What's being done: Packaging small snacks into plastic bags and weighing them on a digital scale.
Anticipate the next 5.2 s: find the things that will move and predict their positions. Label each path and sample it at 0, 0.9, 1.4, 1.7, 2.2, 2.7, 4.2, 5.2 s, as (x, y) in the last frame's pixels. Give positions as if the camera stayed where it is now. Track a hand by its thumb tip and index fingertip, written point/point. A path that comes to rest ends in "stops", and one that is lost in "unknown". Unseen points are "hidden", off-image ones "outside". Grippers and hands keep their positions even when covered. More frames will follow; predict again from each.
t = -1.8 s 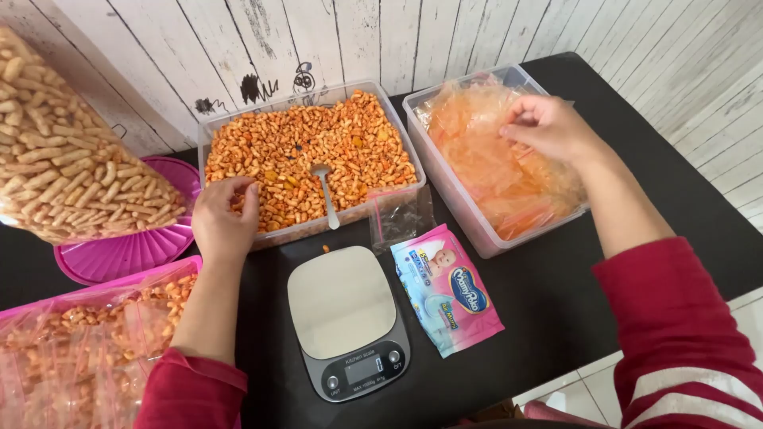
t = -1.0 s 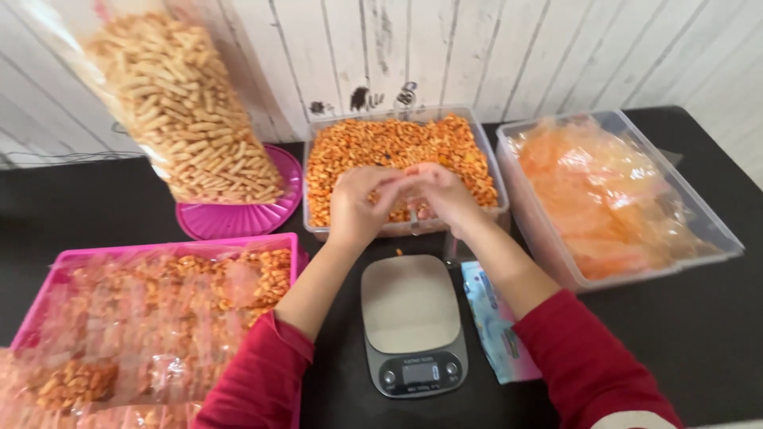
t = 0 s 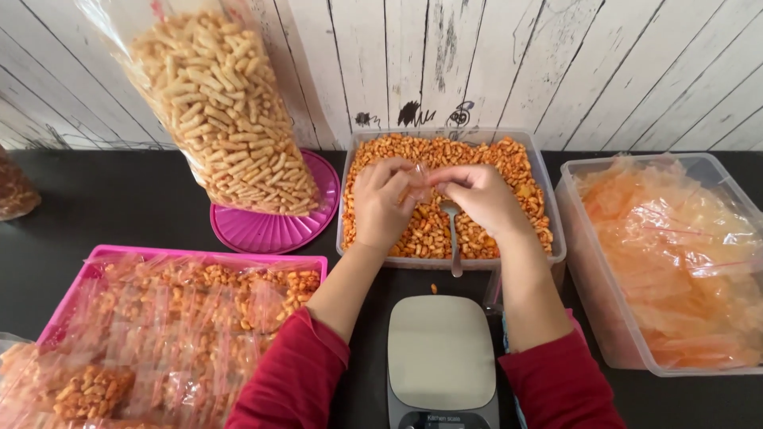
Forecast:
small clear zip bag: (418, 187) (429, 197) (427, 194) (400, 174) (393, 175) (397, 175) (410, 175) (406, 173)
metal spoon: (454, 237) (454, 237) (454, 237) (455, 238) (488, 180) (505, 162) (490, 146) (491, 171)
left hand: (424, 183)/(414, 185) (448, 218)/(433, 156) (440, 208)/(436, 169) (427, 182)/(403, 148) (414, 175)/(396, 148) (425, 184)/(396, 146) (425, 185)/(410, 155) (419, 183)/(399, 153)
right hand: (439, 185)/(428, 177) (449, 190)/(429, 183) (441, 191)/(426, 182) (466, 236)/(446, 229) (490, 166)/(489, 172) (524, 155)/(513, 161) (521, 137)/(505, 136) (515, 163)/(501, 164)

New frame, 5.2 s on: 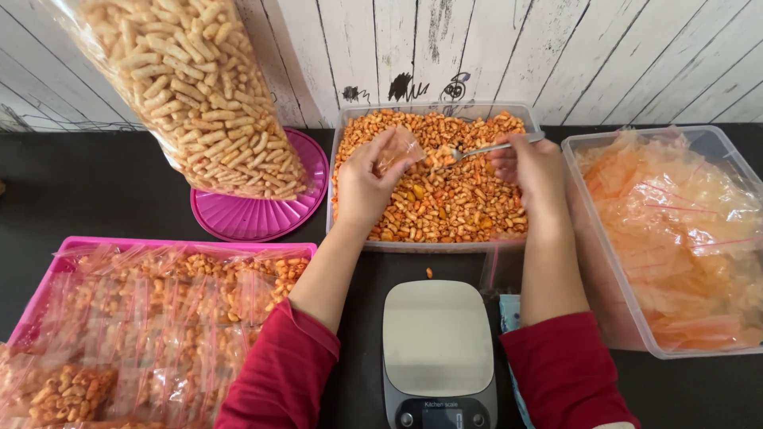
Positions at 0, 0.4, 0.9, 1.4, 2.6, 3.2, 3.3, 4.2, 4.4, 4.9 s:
small clear zip bag: (397, 153) (405, 161) (407, 172) (408, 171) (398, 160) (405, 165) (395, 159) (379, 166) (381, 167) (401, 163)
metal spoon: (486, 149) (506, 132) (473, 138) (457, 151) (490, 146) (490, 127) (513, 119) (487, 155) (490, 152) (494, 130)
left hand: (411, 163)/(389, 131) (423, 171)/(408, 139) (439, 189)/(409, 132) (435, 189)/(420, 143) (426, 174)/(395, 128) (436, 182)/(409, 133) (426, 168)/(401, 130) (363, 134)/(377, 125) (365, 137)/(375, 124) (429, 176)/(400, 128)
right hand: (513, 140)/(498, 142) (550, 116)/(531, 122) (499, 120)/(482, 126) (469, 137)/(458, 146) (522, 134)/(508, 138) (519, 113)/(504, 118) (551, 102)/(531, 108) (514, 145)/(499, 147) (519, 140)/(505, 142) (528, 109)/(507, 119)

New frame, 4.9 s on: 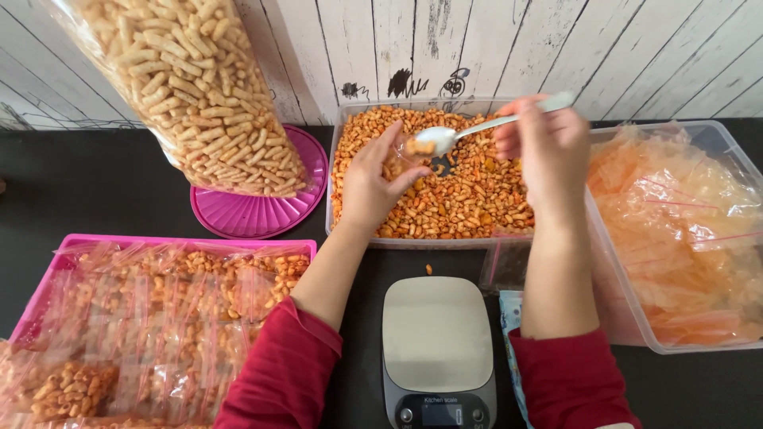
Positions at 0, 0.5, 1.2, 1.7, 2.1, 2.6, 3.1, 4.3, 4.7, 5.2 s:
small clear zip bag: (399, 158) (378, 171) (381, 165) (386, 168) (387, 165) (395, 170) (404, 173) (399, 179) (439, 280) (446, 348)
metal spoon: (491, 124) (508, 110) (482, 154) (483, 153) (494, 138) (452, 146) (461, 149) (453, 220) stops
left hand: (428, 171)/(399, 123) (354, 129)/(388, 121) (410, 159)/(385, 137) (425, 171)/(392, 152) (427, 174)/(391, 141) (431, 180)/(399, 145) (434, 186)/(408, 148) (405, 145)/(409, 146) (458, 230)/(453, 232) (404, 287)/(390, 289)
right hand: (526, 102)/(505, 113) (549, 93)/(526, 102) (503, 144)/(493, 144) (510, 145)/(495, 145) (531, 123)/(514, 128) (474, 126)/(460, 136) (489, 130)/(470, 140) (438, 266)/(446, 226) (460, 239)/(460, 230) (458, 310)/(456, 303)

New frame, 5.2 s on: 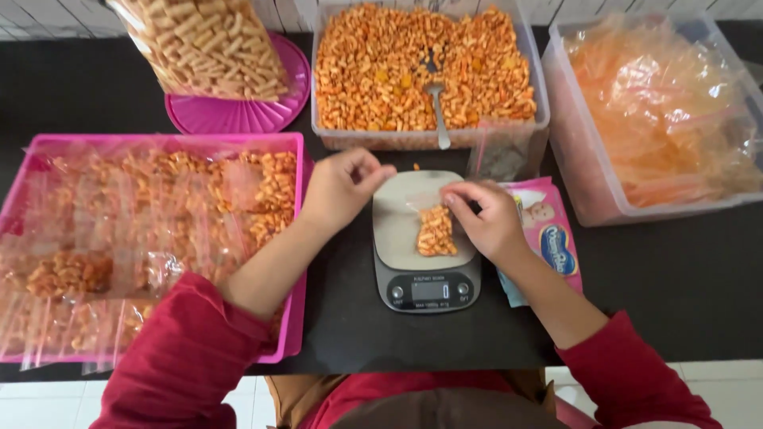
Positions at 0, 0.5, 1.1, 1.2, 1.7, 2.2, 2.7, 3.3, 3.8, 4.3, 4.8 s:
small clear zip bag: (434, 224) (437, 223) (437, 223) (437, 223) (437, 224) (424, 139) (398, 36) (389, 47) (389, 42) (386, 45) (387, 48)
metal spoon: (439, 116) (439, 116) (439, 116) (439, 116) (439, 116) (439, 116) (439, 116) (439, 116) (441, 116) outside outside
left hand: (392, 173)/(379, 177) (384, 160)/(374, 172) (390, 173)/(387, 177) (390, 173)/(387, 177) (402, 190)/(404, 179) (434, 132)/(441, 124) (402, 47)/(389, 60) (404, 67)/(399, 18) (417, 67)/(395, 26) stops
right hand: (445, 195)/(443, 189) (501, 169)/(495, 159) (500, 169)/(494, 160) (500, 170)/(494, 159) (461, 188)/(460, 171) (449, 120)/(458, 93) (424, 47)/(399, 39) (402, 41)/(394, 28) (447, 112)/(431, 108) outside outside/(429, 3)

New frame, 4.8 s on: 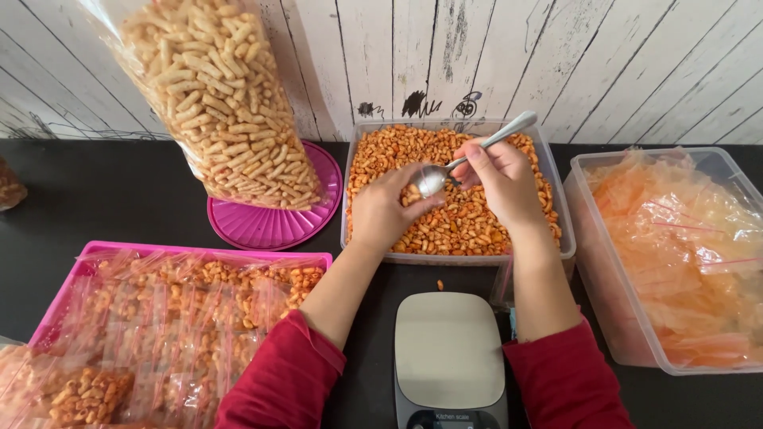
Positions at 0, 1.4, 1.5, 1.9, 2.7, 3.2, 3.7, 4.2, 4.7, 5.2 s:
small clear zip bag: (418, 187) (405, 182) (396, 177) (390, 187) (445, 349) (452, 357) (452, 357) (452, 357) (455, 360) (438, 270)
metal spoon: (476, 150) (512, 144) (497, 155) (457, 234) stops
left hand: (445, 201)/(424, 167) (435, 186)/(422, 167) (407, 171)/(408, 154) (380, 156)/(403, 144) (453, 306)/(452, 308) (417, 291)/(413, 286) (410, 285)/(411, 282) (413, 287)/(415, 286) (454, 344)/(447, 298) (451, 264)/(434, 259)
right hand: (472, 144)/(459, 154) (511, 132)/(500, 143) (494, 152)/(488, 157) (450, 250)/(453, 228) (461, 308)/(458, 299) (490, 310)/(481, 299) (515, 303)/(506, 293) (502, 306)/(494, 294) (476, 321)/(482, 301) (484, 258)/(475, 252)

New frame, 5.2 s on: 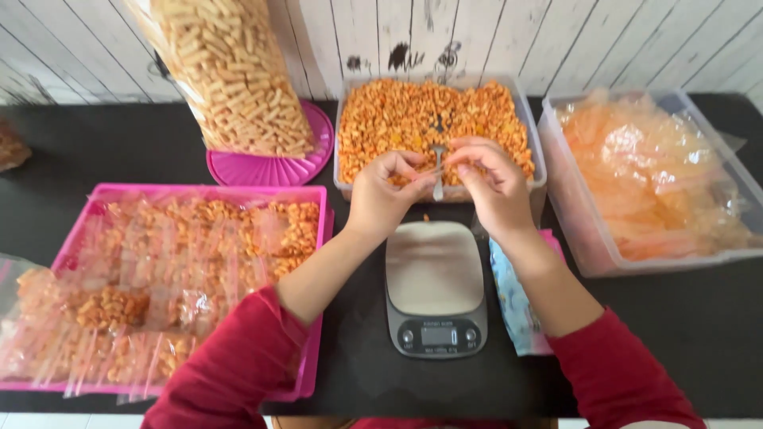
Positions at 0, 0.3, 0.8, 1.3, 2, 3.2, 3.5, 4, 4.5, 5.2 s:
small clear zip bag: (418, 176) (411, 138) (406, 114) (402, 114) (409, 120) (387, 107) (387, 108) (393, 113) (401, 117) (401, 116)
metal spoon: (439, 172) (439, 172) (439, 172) (439, 172) (439, 172) (464, 114) (466, 115) (486, 88) (468, 83) (474, 84)
left hand: (431, 178)/(416, 177) (423, 137)/(402, 147) (404, 102)/(395, 98) (415, 119)/(404, 85) (435, 145)/(419, 104) (411, 113)/(386, 94) (409, 113)/(383, 95) (420, 126)/(393, 98) (427, 134)/(403, 99) (426, 134)/(402, 96)
right hand: (458, 164)/(450, 160) (453, 131)/(435, 126) (440, 88)/(427, 77) (435, 104)/(414, 102) (428, 111)/(414, 103) (477, 102)/(475, 103) (484, 103)/(473, 110) (514, 66)/(497, 76) (491, 54)/(476, 69) (502, 60)/(486, 72)

